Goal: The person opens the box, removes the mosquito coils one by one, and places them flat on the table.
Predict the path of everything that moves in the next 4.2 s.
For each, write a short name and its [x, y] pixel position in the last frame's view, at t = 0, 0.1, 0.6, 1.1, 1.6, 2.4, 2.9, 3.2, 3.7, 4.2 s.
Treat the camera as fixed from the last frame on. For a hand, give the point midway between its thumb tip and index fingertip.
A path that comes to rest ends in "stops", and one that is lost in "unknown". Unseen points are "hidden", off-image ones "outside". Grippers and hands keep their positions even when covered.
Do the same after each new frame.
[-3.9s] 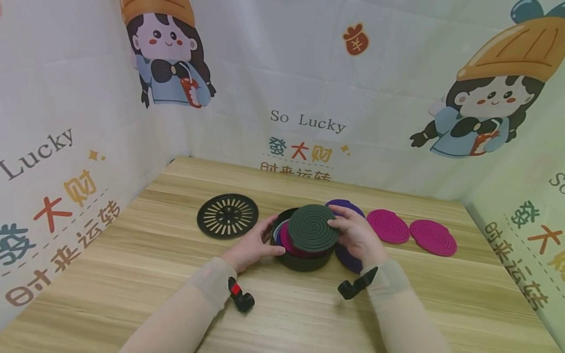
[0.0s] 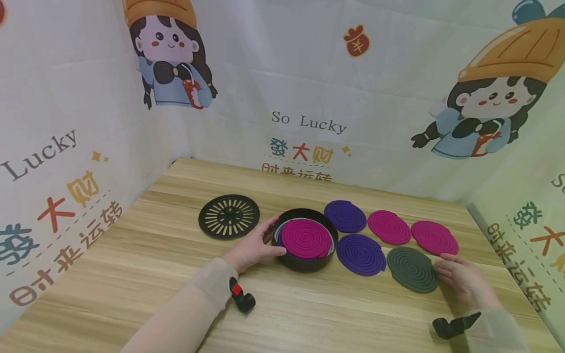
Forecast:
right hand: [419, 251] [417, 247] [375, 218] [329, 205] [309, 208] [303, 213] [302, 213] [301, 214] [303, 213] [306, 212]

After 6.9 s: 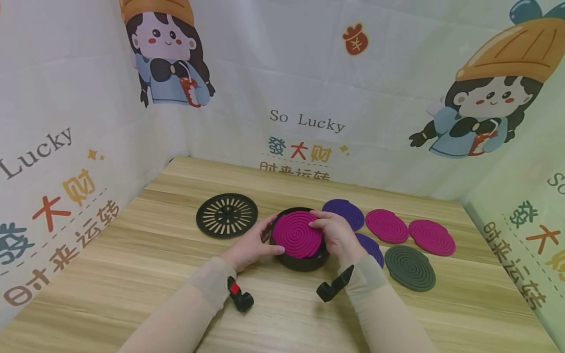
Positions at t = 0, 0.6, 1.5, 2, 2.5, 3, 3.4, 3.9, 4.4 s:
magenta mosquito coil: [298, 234] [298, 235] [298, 234] [298, 234] [299, 232] [303, 227] [313, 225] [335, 226] [363, 234]
right hand: [301, 214] [301, 213] [299, 216] [300, 217] [303, 215] [308, 212] [318, 211] [338, 214] [364, 221]

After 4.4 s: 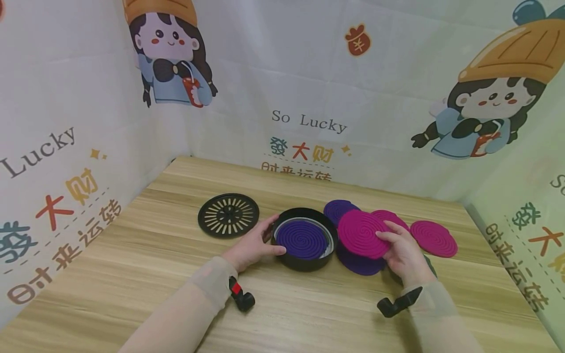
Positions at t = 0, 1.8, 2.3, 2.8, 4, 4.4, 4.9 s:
magenta mosquito coil: [365, 234] [445, 265] hidden hidden [471, 285] stops
right hand: [366, 222] [437, 253] unknown

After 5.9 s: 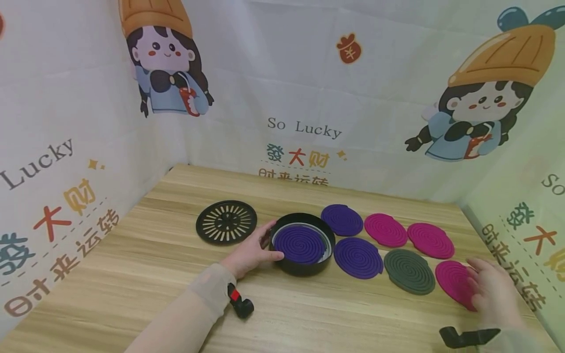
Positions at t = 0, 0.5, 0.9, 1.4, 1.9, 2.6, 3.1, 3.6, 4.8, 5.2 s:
right hand: [443, 242] [356, 218] [311, 212] [297, 215] stops

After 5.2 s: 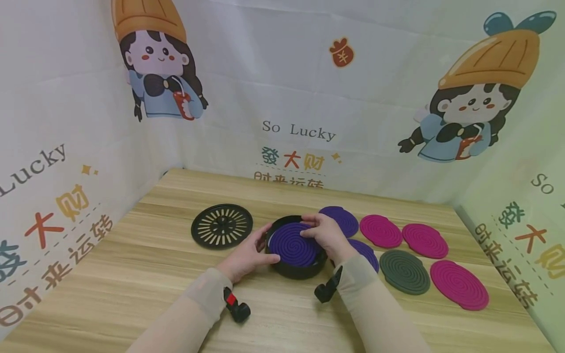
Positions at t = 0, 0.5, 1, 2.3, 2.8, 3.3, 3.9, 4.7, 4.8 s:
purple mosquito coil: [294, 244] [294, 244] [294, 243] [319, 235] [349, 245] [365, 263] [373, 295] [375, 309] [376, 309]
right hand: [293, 222] [292, 224] [290, 223] [319, 218] [345, 227] [361, 243] [364, 269] [366, 278] [367, 278]

